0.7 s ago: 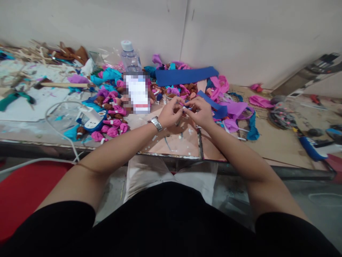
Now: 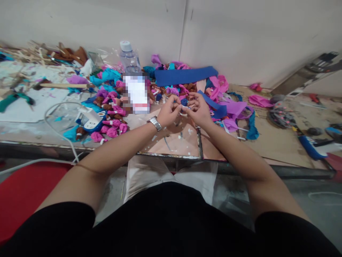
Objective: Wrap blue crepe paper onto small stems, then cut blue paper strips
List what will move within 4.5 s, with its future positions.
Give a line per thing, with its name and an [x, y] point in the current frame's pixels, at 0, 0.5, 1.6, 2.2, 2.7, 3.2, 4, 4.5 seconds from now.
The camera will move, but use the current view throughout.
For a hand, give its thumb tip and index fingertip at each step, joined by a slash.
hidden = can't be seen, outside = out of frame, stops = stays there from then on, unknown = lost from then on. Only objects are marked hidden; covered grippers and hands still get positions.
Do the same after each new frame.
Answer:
right hand: [182, 109]/[188, 95] [183, 109]/[188, 93] [182, 110]/[186, 96] [184, 108]/[187, 98] [187, 104]/[186, 101] [186, 104]/[185, 104] stops

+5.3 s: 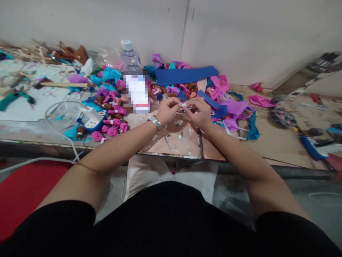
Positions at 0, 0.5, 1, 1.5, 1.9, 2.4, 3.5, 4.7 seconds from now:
small blue crepe paper bud on a stem: [182, 109] [181, 109] [180, 108] [170, 104] [170, 105] [170, 105] hidden [158, 99]
left hand: [182, 104]/[181, 106] [181, 103]/[180, 105] [180, 103]/[179, 105] [167, 93]/[166, 94] [173, 111]/[171, 104] [168, 108]/[168, 108] [173, 115]/[172, 119] [168, 151]/[164, 152]
right hand: [184, 108]/[186, 108] [184, 108]/[186, 108] [185, 107]/[187, 109] [188, 105]/[190, 105] [189, 109]/[188, 108] [189, 110]/[187, 109] [184, 114]/[183, 115] [191, 88]/[187, 88]

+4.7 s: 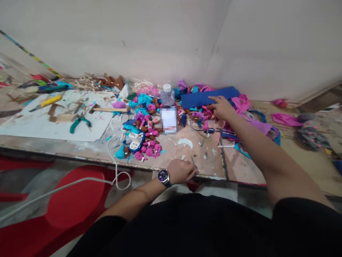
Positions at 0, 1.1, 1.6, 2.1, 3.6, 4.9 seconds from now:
large blue crepe paper sheet: [208, 97] [277, 107] [202, 181] [200, 177] [203, 132] [198, 133]
bunch of thin white sticks: [252, 154] [252, 154] [252, 154] hidden [246, 128] [240, 121]
left hand: [196, 171]/[191, 170] [196, 165]/[194, 159] [203, 172]/[203, 161] [202, 168]/[200, 158] [204, 126]/[199, 119] [198, 128]/[194, 122]
right hand: [213, 109]/[208, 108] [252, 147]/[251, 138] [233, 179]/[226, 179] unknown

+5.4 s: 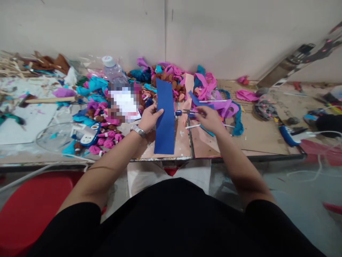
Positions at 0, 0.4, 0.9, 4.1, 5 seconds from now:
large blue crepe paper sheet: [165, 119] [169, 122] [172, 122] [161, 121] [164, 123]
left hand: [165, 110]/[162, 109] [167, 111]/[165, 113] [173, 118]/[168, 121] [152, 109]/[154, 107] [168, 116]/[164, 110]
right hand: [196, 113]/[196, 107] [167, 118]/[167, 110] [167, 125]/[167, 112] [178, 113]/[175, 108] [178, 110]/[181, 115]

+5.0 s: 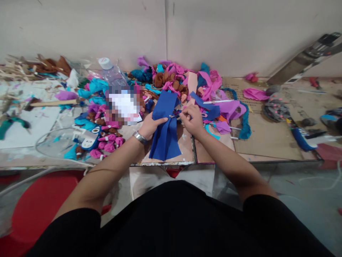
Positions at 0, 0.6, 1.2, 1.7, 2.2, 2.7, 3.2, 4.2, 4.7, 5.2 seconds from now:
large blue crepe paper sheet: [165, 126] [164, 127] [166, 123] [171, 123] [201, 147] [175, 151] [172, 152] [183, 125] [170, 127] [172, 127]
pink-handled scissors: [180, 116] [184, 115] [213, 95] [206, 107] [198, 116] [200, 116] [200, 116] [201, 110] [202, 108] [206, 127]
left hand: [169, 119]/[165, 112] [167, 119]/[164, 112] [162, 115]/[161, 109] [171, 122]/[168, 113] [183, 156]/[191, 157] [167, 149]/[170, 150] [150, 141]/[165, 138] [170, 112]/[170, 112] [163, 118]/[163, 107] [165, 123]/[162, 112]
right hand: [179, 113]/[182, 117] [187, 107]/[186, 112] [214, 93]/[215, 84] [190, 108]/[191, 107] [191, 121]/[192, 117] [182, 128]/[183, 130] [186, 129]/[188, 127] unknown

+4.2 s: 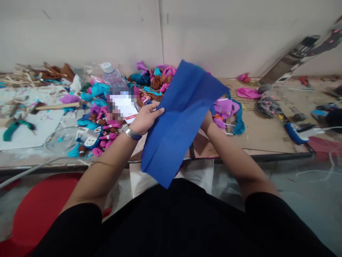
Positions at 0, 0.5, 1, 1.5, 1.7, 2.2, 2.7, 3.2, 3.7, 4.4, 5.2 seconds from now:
large blue crepe paper sheet: [179, 121] [168, 125] [170, 125] [171, 127] [172, 126] [178, 129] [177, 132] stops
pink-handled scissors: [197, 108] [197, 106] [201, 122] [192, 156] [182, 179] [176, 188] [182, 189] [182, 189] [183, 186] stops
left hand: [167, 109]/[167, 110] [161, 117]/[160, 107] [163, 121]/[160, 112] [164, 154]/[166, 142] [164, 152]/[166, 137] [171, 156]/[171, 147] [172, 160]/[172, 156] stops

